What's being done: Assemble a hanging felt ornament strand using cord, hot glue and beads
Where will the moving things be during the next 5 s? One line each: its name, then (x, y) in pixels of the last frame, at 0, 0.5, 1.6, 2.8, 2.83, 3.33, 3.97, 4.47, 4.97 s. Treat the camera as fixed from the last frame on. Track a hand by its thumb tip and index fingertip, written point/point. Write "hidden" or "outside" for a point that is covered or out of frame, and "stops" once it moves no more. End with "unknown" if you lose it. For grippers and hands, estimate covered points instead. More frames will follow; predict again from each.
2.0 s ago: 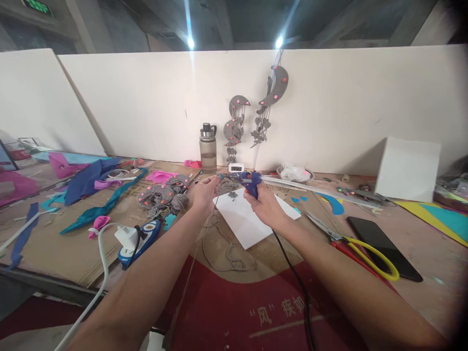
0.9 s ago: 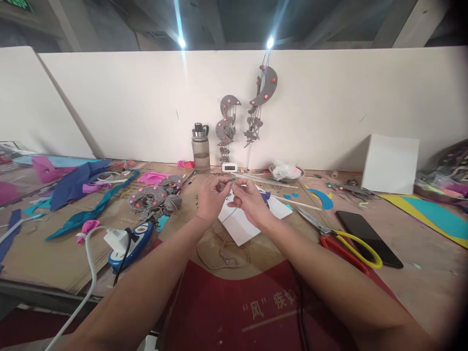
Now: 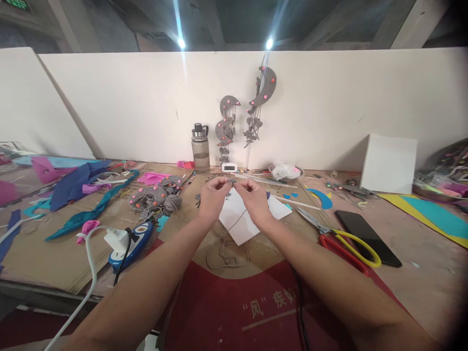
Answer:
blue hot glue gun: (268, 197) (268, 197) (268, 197) (268, 197) (268, 197) (262, 196) (258, 195) (257, 196) (261, 185)
grey cord: (225, 241) (226, 239) (224, 240) (226, 240) (226, 240) (222, 227) (223, 239) stops
small grey felt piece: (233, 182) (236, 185) (235, 190) (234, 191) (232, 191) (203, 180) (206, 169) (219, 169) (224, 191)
left hand: (231, 184)/(231, 184) (236, 185)/(234, 187) (235, 192)/(235, 193) (231, 193)/(231, 194) (229, 192)/(229, 193) (204, 179)/(203, 181) (206, 168)/(204, 172) (217, 169)/(214, 173) (225, 188)/(224, 191)
right hand: (236, 184)/(238, 190) (238, 184)/(239, 186) (238, 192)/(238, 193) (236, 193)/(235, 192) (235, 193)/(234, 191) (223, 204)/(217, 213) (257, 197)/(266, 204) (258, 197)/(268, 195) (261, 194)/(262, 191)

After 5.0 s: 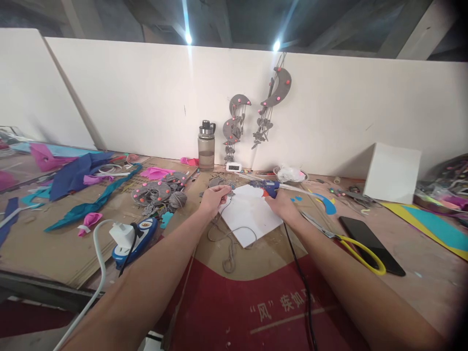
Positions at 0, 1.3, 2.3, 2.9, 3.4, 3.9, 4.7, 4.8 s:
blue hot glue gun: (268, 186) (255, 189) (254, 190) (265, 193) (269, 196) (277, 203) stops
small grey felt piece: (231, 190) (229, 186) (228, 185) (227, 183) (238, 181) stops
left hand: (233, 187)/(230, 190) (233, 186)/(229, 188) (231, 185)/(228, 187) (229, 183)/(225, 184) (236, 185)/(235, 184) (240, 182)/(238, 180) (240, 183)/(237, 184) (240, 183)/(237, 185)
right hand: (267, 195)/(268, 193) (251, 200)/(252, 192) (251, 200)/(253, 194) (262, 198)/(265, 205) (248, 188)/(253, 185) (244, 183)/(244, 186) stops

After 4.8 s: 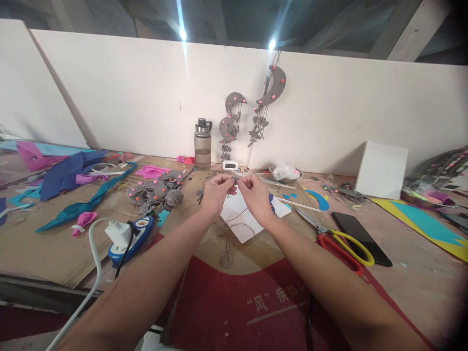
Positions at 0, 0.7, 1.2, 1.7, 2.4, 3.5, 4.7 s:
blue hot glue gun: (271, 199) (271, 199) (271, 199) (271, 199) (271, 199) (271, 199) (254, 174)
small grey felt piece: (236, 179) (240, 181) (235, 183) (238, 184) (236, 189) (216, 170) (222, 173)
left hand: (237, 180)/(234, 182) (240, 183)/(239, 182) (234, 184)/(232, 186) (238, 185)/(236, 187) (236, 194)/(235, 194) (219, 169)/(217, 172) (225, 173)/(223, 177)
right hand: (240, 181)/(241, 185) (243, 183)/(243, 184) (239, 184)/(236, 185) (241, 184)/(238, 186) (240, 191)/(236, 189) (259, 185)/(261, 195) (249, 188)/(248, 181)

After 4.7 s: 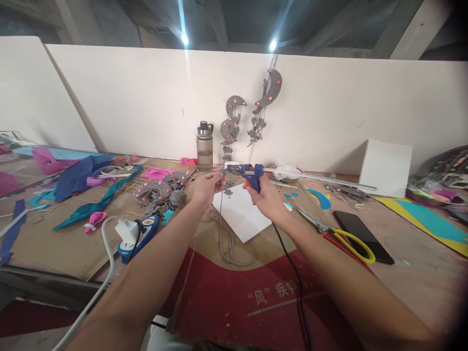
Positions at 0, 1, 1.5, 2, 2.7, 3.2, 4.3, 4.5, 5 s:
blue hot glue gun: (252, 174) (247, 178) (248, 177) (259, 187) (268, 196) stops
small grey felt piece: (223, 174) (224, 175) (224, 175) (222, 172) (231, 175) (233, 176) (237, 178) stops
left hand: (225, 173)/(224, 177) (227, 176)/(224, 179) (228, 177)/(225, 181) (223, 176)/(223, 176) (230, 177)/(231, 174) (233, 177)/(233, 175) (236, 177)/(233, 181) stops
right hand: (249, 187)/(248, 180) (247, 190)/(246, 184) (247, 190)/(246, 182) (259, 194)/(263, 199) (232, 177)/(239, 175) (237, 178)/(237, 180) (239, 178)/(239, 182) (240, 178)/(241, 181) (239, 179)/(237, 181)

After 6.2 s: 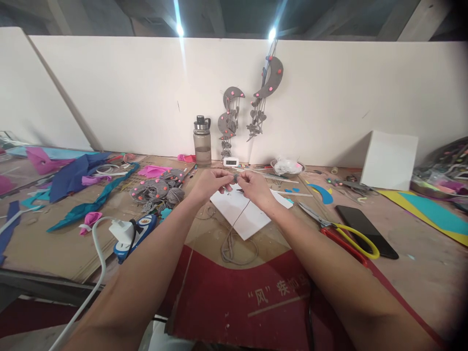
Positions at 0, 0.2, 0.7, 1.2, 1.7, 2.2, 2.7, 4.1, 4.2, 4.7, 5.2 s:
blue hot glue gun: (244, 191) (244, 191) (244, 191) (244, 191) (244, 191) (244, 191) (257, 192) (247, 180) stops
small grey felt piece: (235, 176) (235, 177) (237, 176) (235, 182) (229, 175) (224, 167) (225, 171) (217, 174) stops
left hand: (235, 178)/(235, 181) (235, 181)/(234, 181) (235, 178)/(236, 182) (236, 184)/(235, 186) (230, 177)/(227, 177) (226, 169)/(223, 171) (227, 172)/(223, 175) (221, 174)/(216, 177) (221, 174)/(217, 177) stops
right hand: (238, 179)/(237, 184) (237, 179)/(238, 186) (239, 177)/(239, 180) (239, 180)/(238, 183) (235, 182)/(234, 183) (251, 169)/(249, 178) (256, 200)/(264, 200) unknown

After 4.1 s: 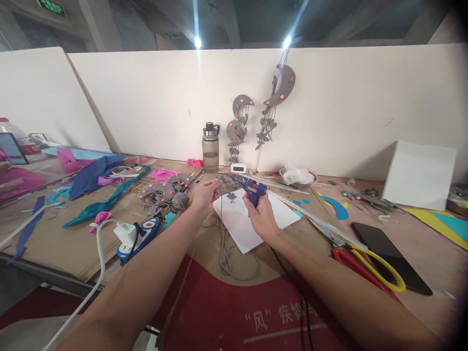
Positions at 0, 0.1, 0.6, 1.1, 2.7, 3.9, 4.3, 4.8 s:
blue hot glue gun: (252, 190) (251, 189) (249, 190) (249, 191) (249, 191) (261, 199) (276, 200) (276, 200)
small grey felt piece: (222, 181) (223, 181) (224, 182) (224, 182) (225, 182) (229, 180) (240, 185) (243, 184)
left hand: (225, 182)/(221, 184) (226, 182)/(222, 184) (229, 182)/(225, 184) (228, 182)/(225, 184) (228, 182)/(225, 186) (230, 181)/(229, 183) (239, 188)/(239, 186) (243, 186)/(240, 186)

